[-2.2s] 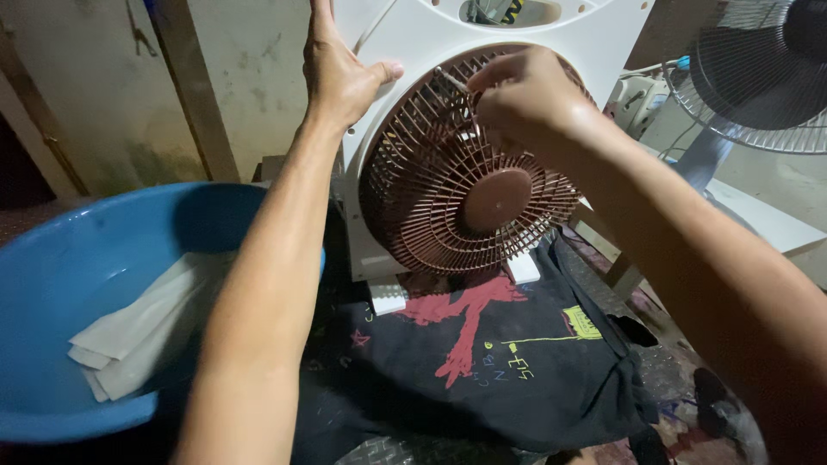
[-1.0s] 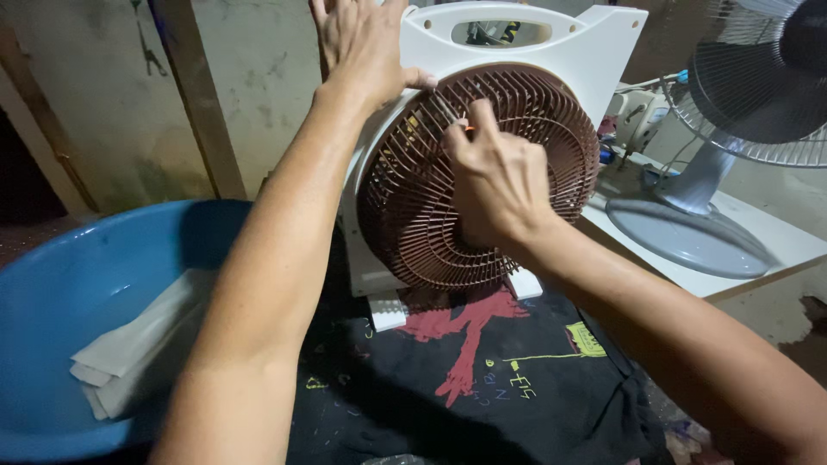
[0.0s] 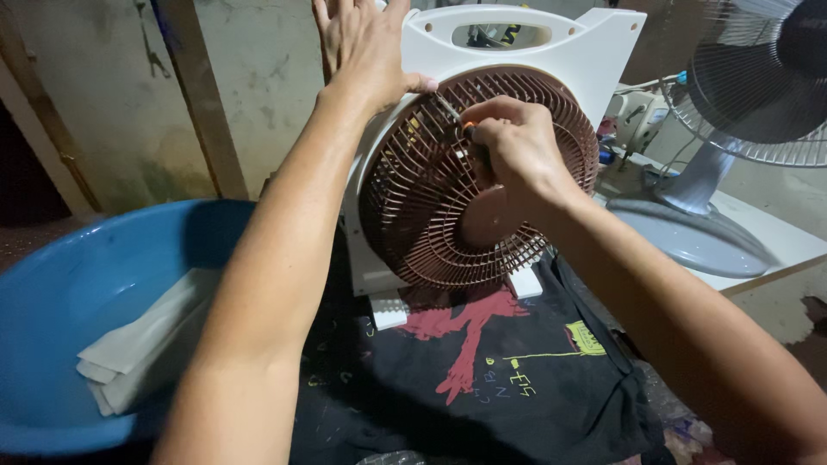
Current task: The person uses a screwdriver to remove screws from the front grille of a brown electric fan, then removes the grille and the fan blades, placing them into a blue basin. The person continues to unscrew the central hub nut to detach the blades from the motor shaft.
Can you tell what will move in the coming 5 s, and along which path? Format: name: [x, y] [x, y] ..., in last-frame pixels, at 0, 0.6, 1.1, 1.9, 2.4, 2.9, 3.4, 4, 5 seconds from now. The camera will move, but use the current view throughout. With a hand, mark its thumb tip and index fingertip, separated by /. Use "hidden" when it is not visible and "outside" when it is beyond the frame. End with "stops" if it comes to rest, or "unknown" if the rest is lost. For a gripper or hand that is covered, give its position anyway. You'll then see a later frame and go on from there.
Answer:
black and orange screwdriver: [468, 125] [477, 119] [469, 123] [468, 112] [467, 113] [468, 112] [473, 112] [471, 117] [488, 129]
left hand: [435, 93]/outside [434, 90]/outside [417, 90]/outside [402, 96]/[411, 94] [405, 89]/[415, 83] [415, 85]/[428, 91] [416, 84]/[431, 88] [411, 75]/[419, 83] [408, 77]/[417, 80]
right hand: [483, 131]/[464, 118] [492, 109]/[496, 115] [481, 131]/[484, 119] [475, 115]/[498, 103] [484, 130]/[480, 103] [486, 127]/[482, 76] [495, 156]/[477, 98] [488, 138]/[485, 103] [502, 159]/[497, 136]

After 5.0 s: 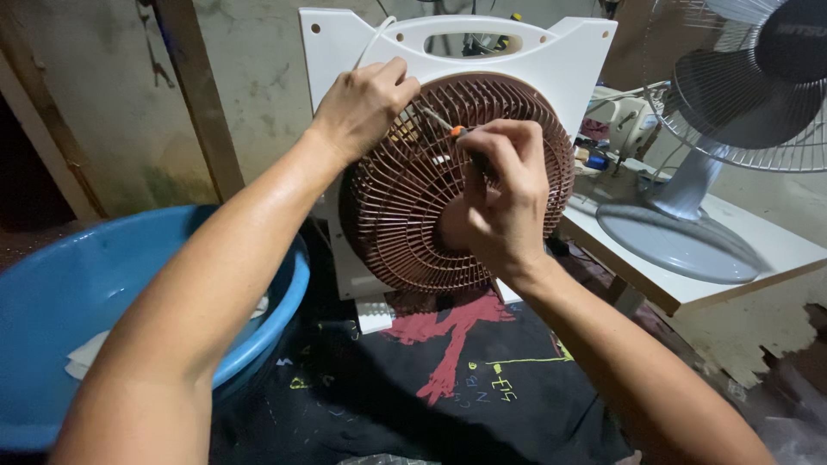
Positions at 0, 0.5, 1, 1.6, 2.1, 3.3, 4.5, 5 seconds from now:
white box fan with brown grille: [445, 169] [445, 169] [445, 169] [445, 169] [445, 169] [445, 169] [428, 147] [427, 150]
black and orange screwdriver: [459, 133] [453, 137] [470, 118] [564, 144] [540, 170] [505, 159] [495, 137] [441, 289]
left hand: [390, 84]/[399, 87] [389, 86]/[400, 100] [388, 78]/[382, 78] [463, 220]/[453, 216] [538, 335]/[535, 334] [343, 189]/[289, 170] [334, 154]/[326, 148] [327, 145]/[311, 145]
right hand: [474, 161]/[466, 139] [478, 147]/[481, 131] [496, 139]/[497, 120] [604, 147]/[598, 146] [570, 183]/[562, 181] [508, 188]/[508, 161] [496, 164]/[497, 140] [446, 293]/[439, 291]

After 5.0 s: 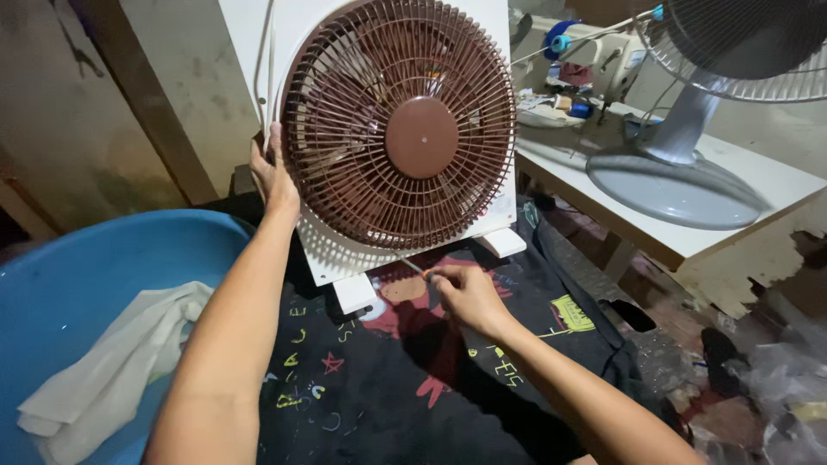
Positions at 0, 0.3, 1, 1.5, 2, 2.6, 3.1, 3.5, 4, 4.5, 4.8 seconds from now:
black and orange screwdriver: [429, 275] [419, 271] [409, 267] [410, 266] [410, 266] [396, 261] [400, 264] [397, 259] [405, 264] [403, 271] [402, 264]
left hand: [275, 126]/[260, 128] [275, 126]/[262, 127] [274, 124]/[267, 127] [274, 125]/[272, 128] [277, 125]/[260, 130] [279, 125]/[273, 129] stops
right hand: [435, 279]/[427, 276] [424, 272]/[417, 273] [415, 267]/[411, 268] [417, 265]/[412, 269] [417, 266]/[412, 270] [403, 261]/[387, 263] [401, 281]/[397, 274] [399, 279]/[402, 254] [407, 262]/[406, 262] [406, 279]/[404, 265] [414, 263]/[399, 259]

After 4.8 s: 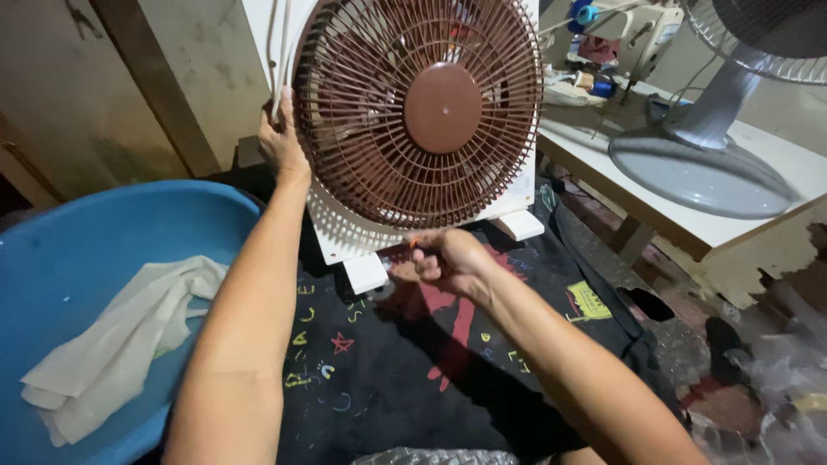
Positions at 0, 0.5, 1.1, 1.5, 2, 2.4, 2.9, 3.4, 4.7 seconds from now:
right hand: [425, 242]/[409, 237] [400, 255]/[398, 230] [421, 246]/[411, 238] [414, 274]/[415, 267] [425, 240]/[415, 260] [417, 259]/[423, 250] [422, 245]/[404, 252] [427, 248]/[405, 251] [420, 244]/[423, 267]

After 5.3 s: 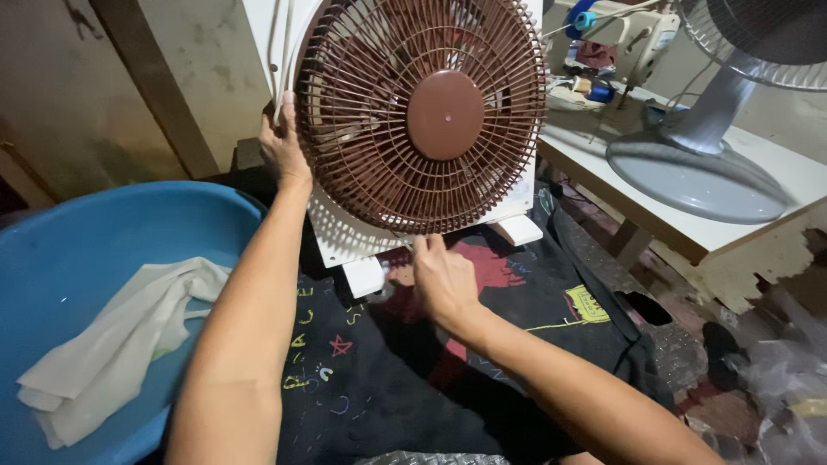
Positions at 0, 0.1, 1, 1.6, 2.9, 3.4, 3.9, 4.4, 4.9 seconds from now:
black and orange screwdriver: [417, 252] [415, 259] [413, 260] [413, 256] [410, 268] [415, 257] [402, 277] [405, 270] [405, 271]
right hand: [426, 269]/[424, 248] [414, 270]/[418, 260] [422, 258]/[405, 263] [426, 256]/[405, 259] [412, 258]/[401, 262] [409, 276]/[415, 264] [381, 288]/[388, 264] [404, 262]/[390, 271] [405, 256]/[389, 260]

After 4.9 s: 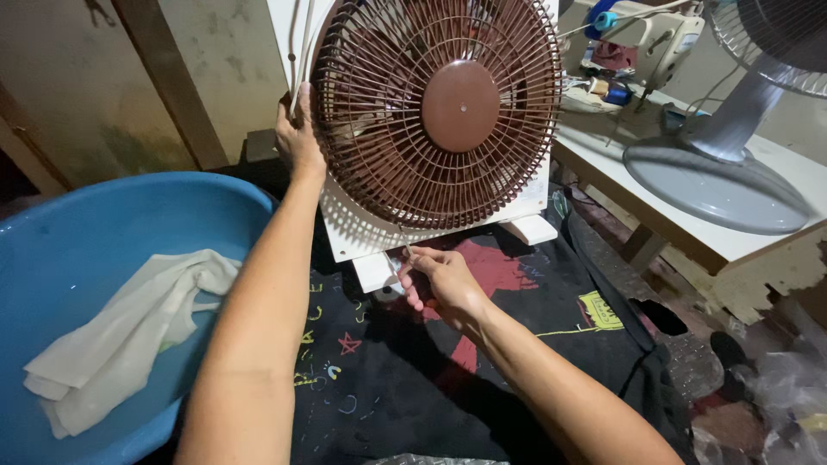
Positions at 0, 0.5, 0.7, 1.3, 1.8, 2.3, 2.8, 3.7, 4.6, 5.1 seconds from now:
black and orange screwdriver: [415, 269] [415, 267] [417, 266] [420, 264] [424, 241] [430, 244] [419, 246] [422, 245] [441, 261] [433, 286]
right hand: [415, 254]/[398, 258] [415, 253]/[398, 259] [418, 251]/[403, 258] [419, 248]/[406, 254] [423, 229]/[412, 233] [426, 229]/[417, 235] [426, 262]/[425, 255] [423, 249]/[436, 259] [441, 274]/[440, 263] [429, 297]/[412, 273]

